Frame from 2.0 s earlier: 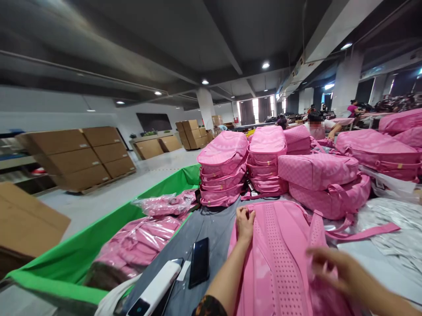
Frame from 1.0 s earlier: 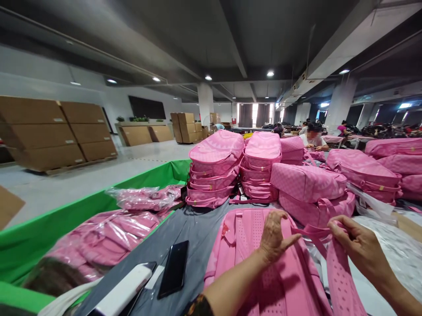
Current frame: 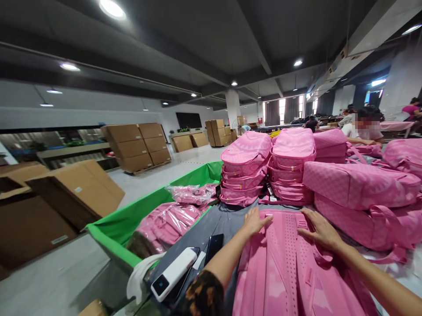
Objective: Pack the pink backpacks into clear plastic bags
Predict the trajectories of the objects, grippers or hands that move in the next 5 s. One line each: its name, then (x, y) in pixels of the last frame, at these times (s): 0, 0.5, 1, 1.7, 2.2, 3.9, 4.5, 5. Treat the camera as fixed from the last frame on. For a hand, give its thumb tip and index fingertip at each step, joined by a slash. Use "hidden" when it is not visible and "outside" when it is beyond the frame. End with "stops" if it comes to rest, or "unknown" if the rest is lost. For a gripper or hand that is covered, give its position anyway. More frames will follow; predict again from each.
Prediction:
pink backpack: (293, 268) (296, 296) (292, 265) (290, 270) (285, 273) (287, 289) (285, 272) (285, 292)
left hand: (272, 221)/(265, 210) (273, 237)/(273, 229) outside/(376, 304) outside (327, 257)/(324, 245) (293, 255)/(283, 237) (287, 247)/(286, 234) (294, 309)/(291, 305)
right hand: (297, 230)/(298, 214) (308, 247)/(303, 233) (313, 222)/(317, 231) (294, 215)/(302, 223) unknown

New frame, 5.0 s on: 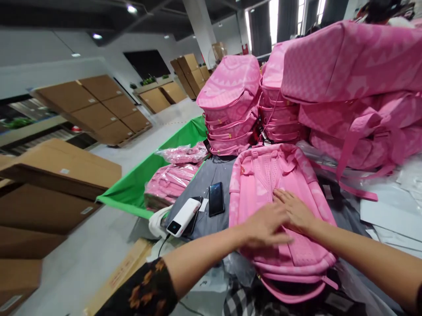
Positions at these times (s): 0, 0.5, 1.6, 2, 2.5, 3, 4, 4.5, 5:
pink backpack: (280, 211) (282, 210) (280, 225) (279, 223) (283, 215) (281, 217) (280, 214) (279, 215) (270, 241)
clear plastic bag: hidden hidden (340, 171) (340, 171) (318, 157) (335, 166) (332, 161) (328, 155) (279, 223)
left hand: (288, 220)/(285, 218) (284, 216)/(285, 201) (283, 223)/(279, 199) (286, 214)/(282, 194) (289, 215)/(283, 193) (289, 216)/(283, 193) (294, 216)/(285, 192) (294, 216)/(284, 192) (298, 264)/(298, 237)
right hand: (275, 208)/(269, 198) (273, 245)/(272, 245) (286, 196)/(285, 184) (370, 199)/(355, 200) (320, 160)/(315, 162) unknown

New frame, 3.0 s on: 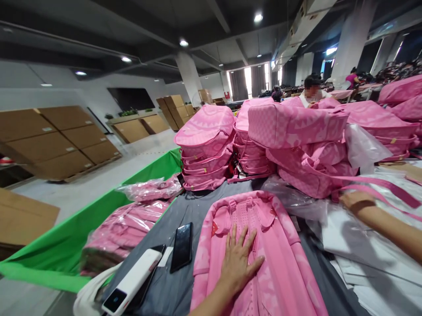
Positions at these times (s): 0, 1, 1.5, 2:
pink backpack: (254, 262) (251, 258) (250, 260) (232, 300)
clear plastic bag: (297, 198) (284, 198) (272, 198) (229, 278)
left hand: (262, 259)/(255, 231) (264, 259)/(256, 230) (264, 259)/(255, 231) outside/(263, 288)

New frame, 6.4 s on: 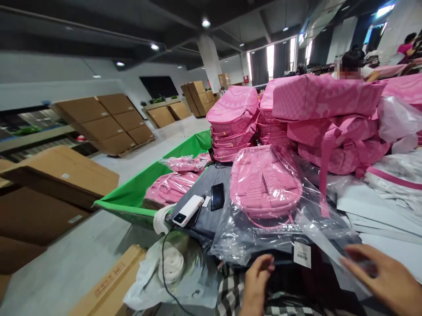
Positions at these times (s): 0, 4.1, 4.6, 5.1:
clear plastic bag: (274, 206) (276, 217) (281, 216) (276, 201)
left hand: (269, 267)/(272, 259) (220, 257)/(226, 264) (215, 270)/(225, 262) (211, 233)/(218, 241)
right hand: (337, 254)/(338, 250) (352, 241)/(366, 262) unknown

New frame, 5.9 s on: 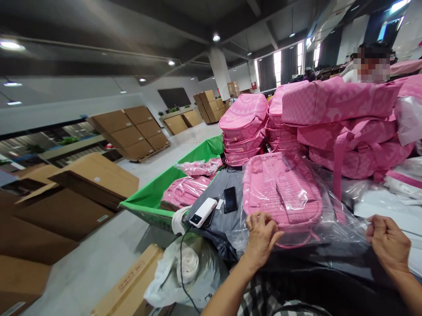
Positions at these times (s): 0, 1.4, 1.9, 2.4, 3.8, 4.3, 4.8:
clear plastic bag: (290, 204) (285, 201) (283, 201) (282, 201) (278, 200) (277, 199) (288, 204)
left hand: (282, 231)/(276, 230) (285, 218)/(274, 225) (284, 217)/(273, 225) (278, 218)/(272, 222) (259, 217)/(256, 219) (259, 218)/(255, 219) (259, 217)/(259, 219)

